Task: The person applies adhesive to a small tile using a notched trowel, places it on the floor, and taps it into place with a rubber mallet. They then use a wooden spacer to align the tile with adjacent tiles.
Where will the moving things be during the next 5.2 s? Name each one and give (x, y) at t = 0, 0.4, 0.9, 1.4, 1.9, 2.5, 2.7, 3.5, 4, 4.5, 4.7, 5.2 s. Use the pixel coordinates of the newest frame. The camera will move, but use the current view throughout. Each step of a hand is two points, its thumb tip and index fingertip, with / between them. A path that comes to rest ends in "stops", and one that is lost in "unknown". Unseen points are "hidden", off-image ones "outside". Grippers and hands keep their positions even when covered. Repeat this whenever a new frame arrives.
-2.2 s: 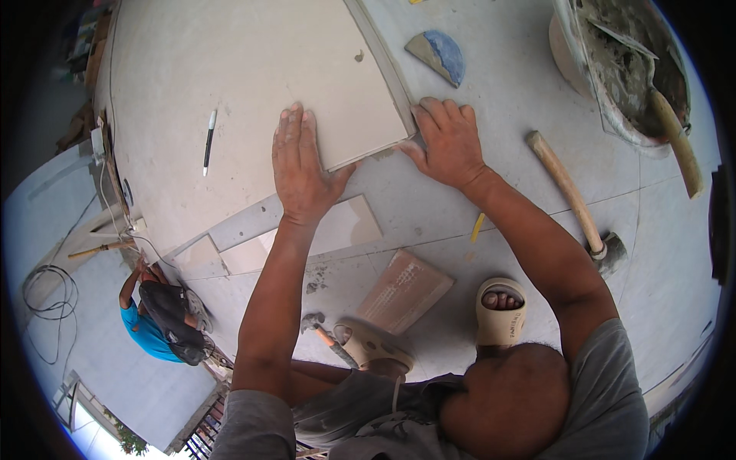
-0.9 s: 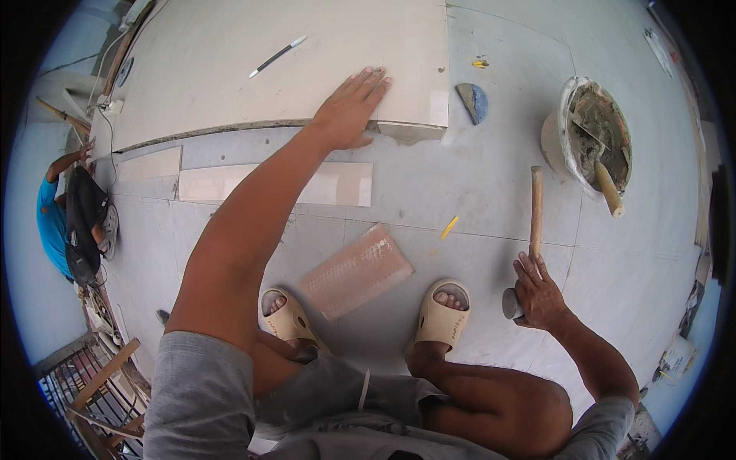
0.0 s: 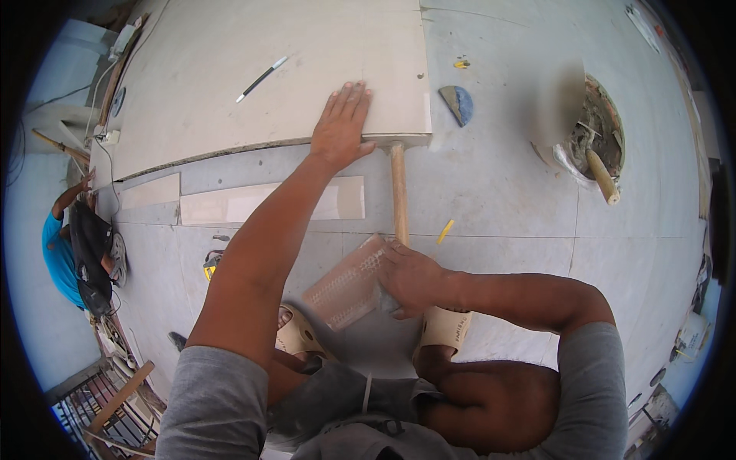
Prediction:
rubber mallet with wooden handle: (401, 228) (405, 226) (403, 226) (392, 228) (400, 223) (390, 222) (389, 226) (393, 230) (405, 229) (403, 225) (406, 223) (525, 248)
right hand: (399, 312)/(392, 276) (405, 311)/(397, 274) (404, 313)/(395, 277) (397, 312)/(388, 277) (396, 306)/(389, 271) (390, 311)/(381, 275) (386, 313)/(378, 278) (394, 319)/(385, 285) (403, 307)/(395, 281) (400, 308)/(392, 280) (402, 309)/(393, 278) (465, 274)/(495, 254)

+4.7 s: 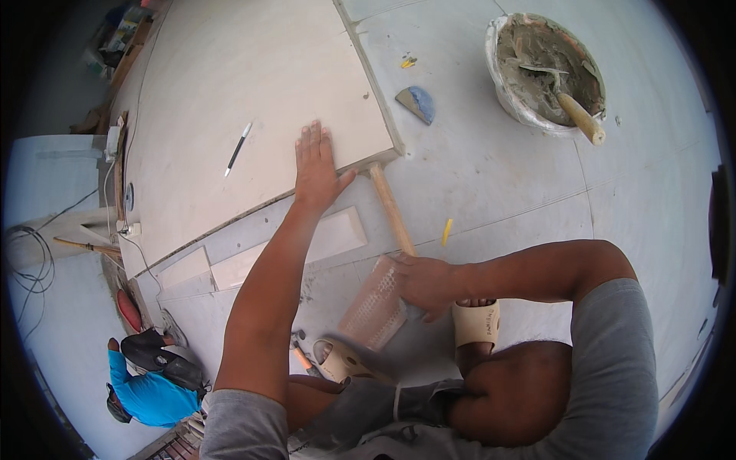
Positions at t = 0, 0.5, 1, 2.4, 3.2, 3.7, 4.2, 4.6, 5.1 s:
rubber mallet with wooden handle: (404, 237) (530, 223) (538, 221) (537, 224) (559, 219) (526, 263) (491, 292) (483, 282) (486, 292)
small tile piece with reddish back: (377, 304) (386, 300) (391, 310) (388, 229) (399, 188) (406, 204) (392, 218) stops
left hand: (352, 170)/(324, 127) (383, 305)/(358, 272) (392, 320)/(370, 297) (389, 216)/(383, 225) (409, 205)/(405, 205) (408, 209)/(405, 211) (394, 217)/(388, 224) (402, 217)/(391, 226) (401, 216)/(392, 225)
right hand: (428, 317)/(412, 290) (480, 267)/(506, 237) (492, 239)/(521, 225) (534, 250)/(530, 236) (537, 231)/(537, 217) (509, 281)/(510, 270) (475, 315)/(475, 312) (465, 309)/(467, 305) (460, 320)/(462, 308)

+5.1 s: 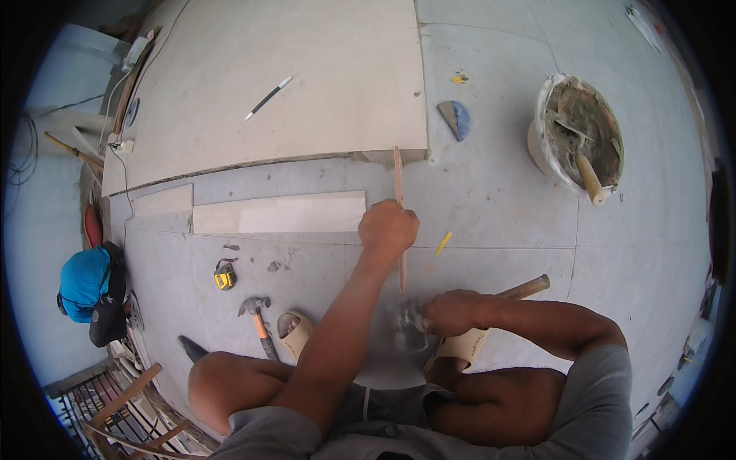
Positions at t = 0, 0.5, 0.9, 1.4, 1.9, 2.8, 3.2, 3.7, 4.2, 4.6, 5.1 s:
rubber mallet with wooden handle: (465, 309) (488, 259) (506, 240) (498, 239) (498, 239) (513, 208) (515, 203) (577, 170) (542, 120) (511, 130) (504, 136)
small tile piece with reddish back: (400, 216) (398, 214) (392, 217) (390, 219) (392, 219) (397, 216) (394, 215) (391, 215) (385, 220) (388, 221) (393, 221)
blue half-round sponge: (454, 118) (454, 118) (454, 118) (454, 118) (459, 123) hidden hidden (499, 176) stops
white bucket of mortar: (576, 133) (576, 133) (576, 133) (576, 133) (576, 133) (576, 133) (576, 133) (621, 147) (643, 175) stops
left hand: (408, 214)/(395, 220) (401, 212)/(390, 218) (397, 213)/(379, 217) (396, 213)/(379, 218) (397, 212)/(380, 218) (399, 214)/(388, 220) (400, 212)/(380, 216) (396, 214)/(381, 218) (392, 217)/(376, 223) (393, 219)/(377, 226) (396, 217)/(383, 225)
right hand: (433, 328)/(436, 319) (482, 273)/(488, 271) (498, 241)/(499, 234) (477, 115)/(477, 105) (466, 119)/(472, 115) (496, 205)/(499, 206) (503, 176)/(511, 179) (567, 152)/(575, 154) (562, 116)/(553, 118) (525, 123)/(517, 127) (520, 130)/(512, 135)

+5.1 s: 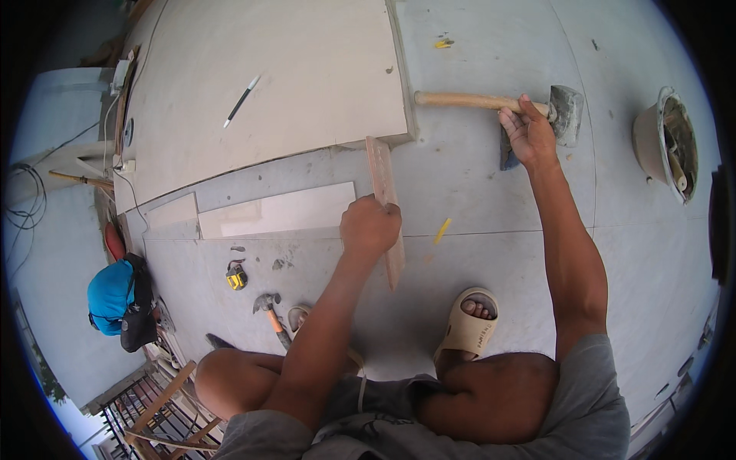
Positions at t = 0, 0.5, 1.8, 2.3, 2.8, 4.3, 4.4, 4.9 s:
rubber mallet with wooden handle: (504, 103) (500, 111) (503, 122) stops
right hand: (522, 95)/(515, 100) (522, 103)/(516, 107) (523, 115)/(517, 117) (520, 112)/(515, 115) stops

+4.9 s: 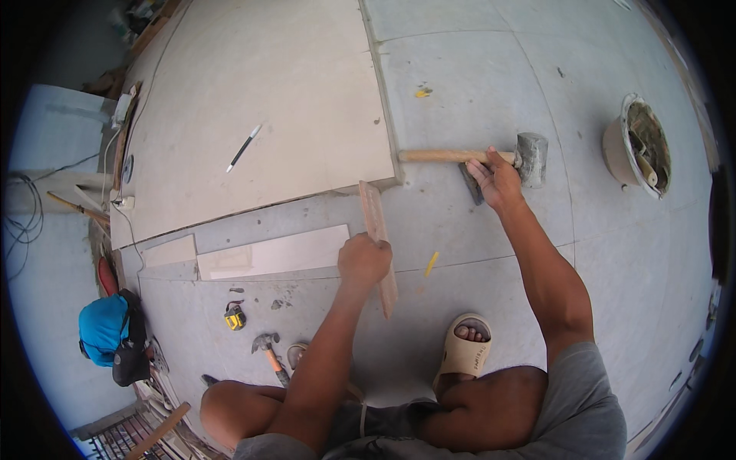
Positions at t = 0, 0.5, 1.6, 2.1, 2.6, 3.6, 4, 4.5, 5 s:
rubber mallet with wooden handle: (478, 156) (478, 159) (489, 168) (524, 231) (516, 237) stops
small tile piece with reddish back: (378, 247) (382, 247) (387, 243) (392, 238) (391, 238) stops
left hand: (380, 242)/(370, 250) (382, 243)/(375, 252) (393, 241)/(383, 248) (393, 243)/(393, 244) (394, 237)/(389, 239) (361, 206)/(346, 188) stops
right hand: (490, 147)/(485, 152) (493, 150)/(487, 154) (508, 157)/(505, 160) (529, 208)/(530, 214) (439, 236)/(450, 228) (386, 279)/(399, 244) stops

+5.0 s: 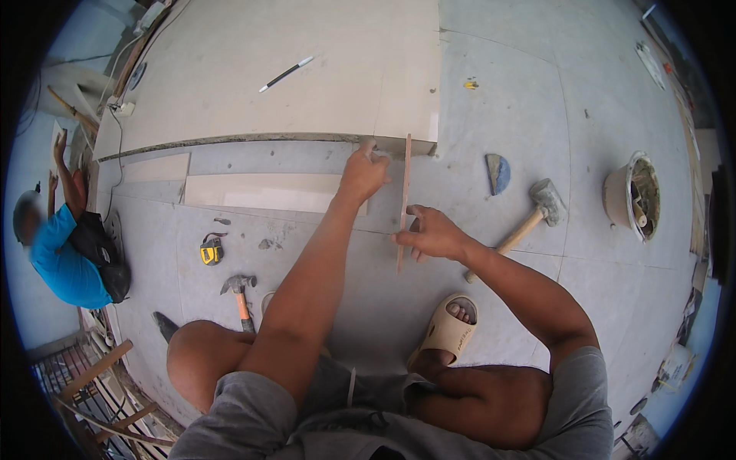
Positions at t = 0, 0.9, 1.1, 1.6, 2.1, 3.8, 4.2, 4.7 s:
small tile piece with reddish back: (405, 204) (397, 199) (397, 201) (389, 203) (385, 203) (384, 207) (387, 204) (392, 202)
trowel with wooden handle: (638, 207) (638, 207) (638, 207) (640, 202) (629, 200) (612, 253) (596, 274) (622, 256)
left hand: (384, 161)/(370, 142) (385, 161)/(381, 171) (402, 178)/(384, 182) (394, 185)/(379, 183) (390, 184)/(374, 185) (390, 187)/(373, 186) (391, 188)/(375, 188) (397, 189)/(381, 190)
right hand: (396, 239)/(410, 212) (384, 230)/(401, 225) (383, 229)/(401, 220) (646, 201)/(647, 204) (633, 215)/(626, 216) (593, 263)/(611, 259) (573, 294)/(593, 284) (627, 264)/(613, 259)

